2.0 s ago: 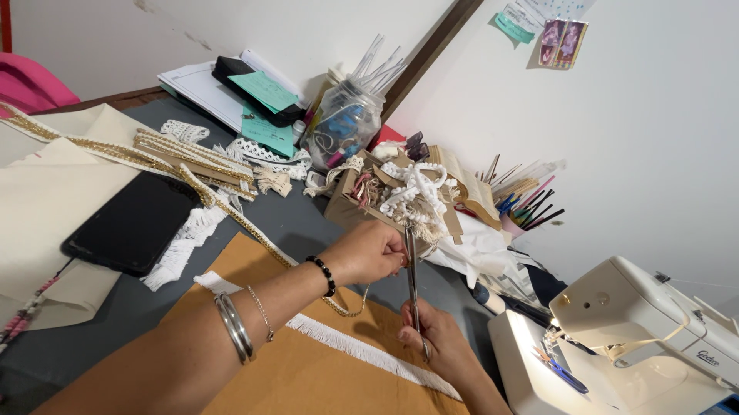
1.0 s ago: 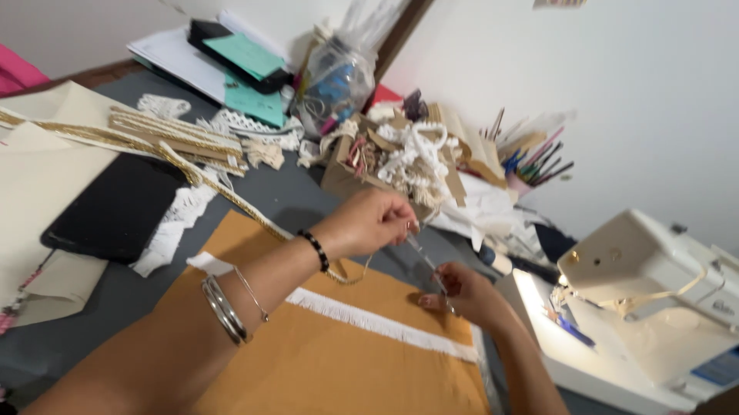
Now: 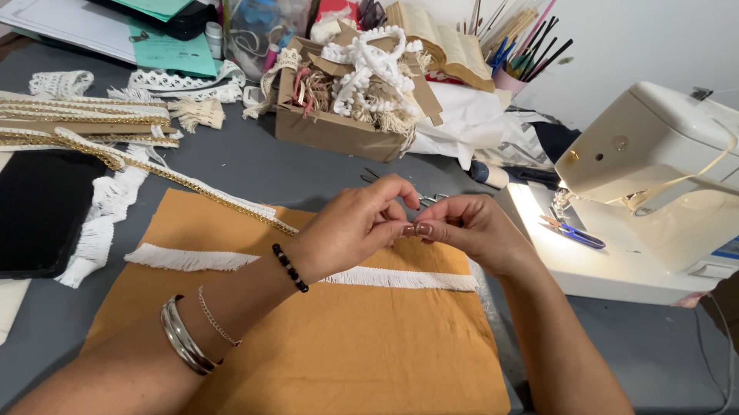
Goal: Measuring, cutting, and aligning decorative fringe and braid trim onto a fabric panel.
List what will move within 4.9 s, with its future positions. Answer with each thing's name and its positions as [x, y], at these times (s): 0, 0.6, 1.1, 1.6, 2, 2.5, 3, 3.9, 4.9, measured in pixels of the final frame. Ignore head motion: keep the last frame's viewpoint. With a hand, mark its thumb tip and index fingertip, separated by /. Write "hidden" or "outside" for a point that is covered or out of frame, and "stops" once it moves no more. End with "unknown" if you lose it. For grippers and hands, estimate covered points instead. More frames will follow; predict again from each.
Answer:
gold and white braid trim: [202, 190] [318, 257] [287, 290] [293, 284] [296, 286] [297, 281] [301, 280] [315, 283] [300, 281]
left hand: [406, 227]/[411, 208] [310, 241]/[298, 260] [222, 275]/[216, 290] [226, 272]/[215, 281] [226, 275]/[218, 281] [236, 267]/[219, 272] [198, 254]/[179, 257] [127, 251]/[129, 250] [134, 254]/[128, 252]
right hand: [419, 232]/[417, 224] [479, 267]/[477, 279] [475, 292]/[478, 302] [474, 294]/[480, 303] [474, 298]/[478, 302] [409, 322]/[373, 284] [375, 309]/[345, 289] [381, 305]/[353, 287] [366, 309]/[334, 286]

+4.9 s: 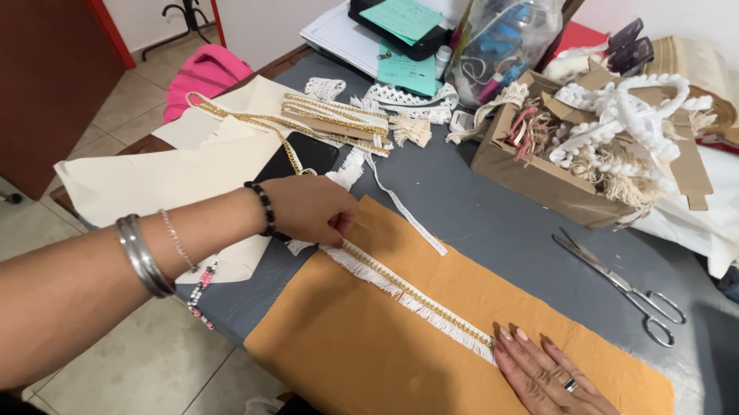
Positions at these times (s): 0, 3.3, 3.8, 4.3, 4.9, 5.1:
silver metal scissors: [620, 282] [620, 282] [620, 282] [620, 282] [601, 256] [599, 258]
gold and white braid trim: [464, 326] hidden [425, 263] [443, 289] [446, 288] [456, 292]
left hand: [336, 239]/[333, 235] [168, 230]/[177, 248] unknown

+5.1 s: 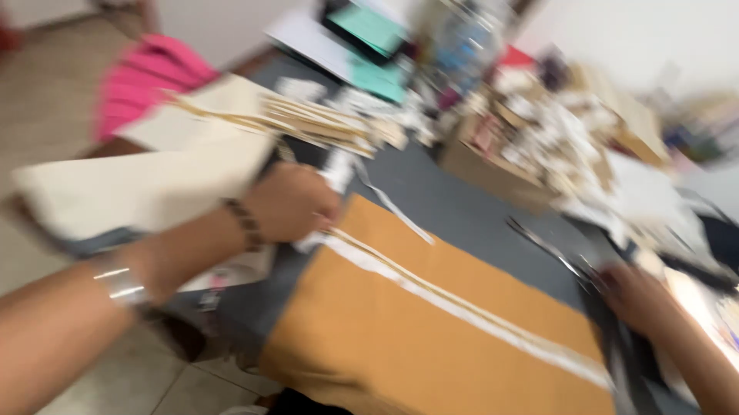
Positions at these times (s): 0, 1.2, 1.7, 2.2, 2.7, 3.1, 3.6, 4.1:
silver metal scissors: [559, 256] [585, 256] [556, 262] [502, 247] [354, 301] [331, 286] [308, 264] [314, 257]
gold and white braid trim: [460, 301] [446, 299] [459, 305] [445, 292] [429, 286] [423, 280] stops
left hand: [326, 222]/[320, 222] [314, 224]/[305, 223] [315, 217]/[308, 223] [327, 216]/[312, 219] [307, 205]/[305, 217] [325, 211]/[311, 208] [315, 206]/[310, 204] [317, 204]/[302, 217]
right hand: [600, 287]/[600, 278] [600, 290]/[589, 263] [585, 294]/[576, 271] [531, 294]/[513, 285] [416, 322]/[372, 360] [385, 308]/[355, 346] [353, 278]/[325, 323] [335, 276]/[328, 319]

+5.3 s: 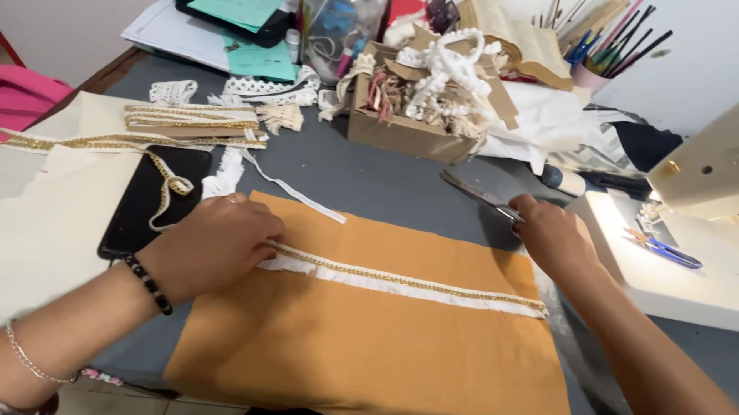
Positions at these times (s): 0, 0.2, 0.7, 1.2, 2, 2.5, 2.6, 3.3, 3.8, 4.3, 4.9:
gold and white braid trim: [398, 279] [404, 281] [389, 278] [394, 267] [378, 275] [393, 282] [392, 280] [396, 277] [416, 266] [392, 280] [365, 273]
left hand: [271, 252]/[269, 249] [279, 251]/[282, 244] [264, 247]/[267, 237] [259, 242]/[266, 239] [247, 243]/[239, 251] [249, 253]/[244, 254] [251, 253]/[244, 250] [252, 248]/[253, 250] [245, 235]/[239, 240] [238, 248]/[230, 253] [547, 303]/[549, 293]
right hand: [520, 228]/[518, 210] [518, 227]/[508, 220] [530, 303]/[532, 302] [548, 295]/[552, 297] [544, 300]/[536, 299] [543, 307]/[541, 306] [543, 309]/[542, 307] [544, 308]/[541, 305] [606, 303]/[601, 304] [553, 308]/[550, 314] [571, 293]/[570, 286]

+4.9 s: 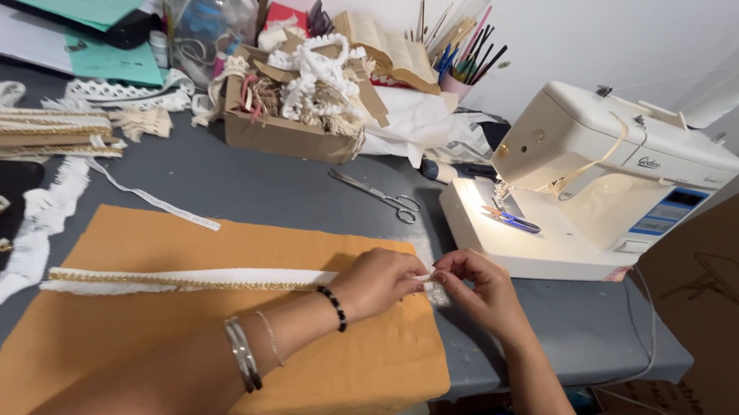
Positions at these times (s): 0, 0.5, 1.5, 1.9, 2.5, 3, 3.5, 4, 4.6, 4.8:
left hand: [420, 286]/[423, 277] [409, 275]/[410, 285] [416, 296]/[415, 293] [409, 305]/[413, 293] [405, 304]/[415, 295] [405, 286]/[411, 280] [407, 297]/[413, 280] [409, 293]/[413, 289] stops
right hand: [438, 274]/[437, 268] [431, 285]/[430, 280] [421, 293]/[425, 291] [430, 286]/[432, 289] [438, 278]/[433, 275] [425, 303]/[423, 297] [414, 303]/[417, 297] [424, 297]/[422, 297] [425, 305]/[426, 290] [424, 306]/[424, 294]

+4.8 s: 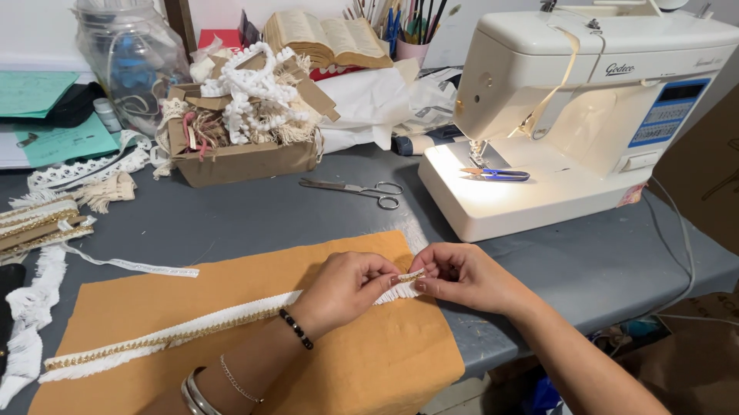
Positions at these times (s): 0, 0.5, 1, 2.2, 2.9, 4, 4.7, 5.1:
gold and white braid trim: [225, 324] [222, 322] [216, 324] [218, 329] [210, 330] stops
left hand: [391, 280]/[397, 280] [381, 274]/[387, 277] [377, 275]/[382, 278] [367, 285]/[360, 284] [373, 279]/[361, 279] [376, 273]/[364, 273] [361, 288]/[365, 279] [362, 291]/[372, 284]
right hand: [411, 291]/[410, 278] [413, 282]/[413, 275] [413, 282]/[413, 274] [415, 283]/[411, 269] [402, 269]/[403, 266] [402, 264]/[398, 258] [399, 274]/[404, 267] [401, 281]/[394, 267]

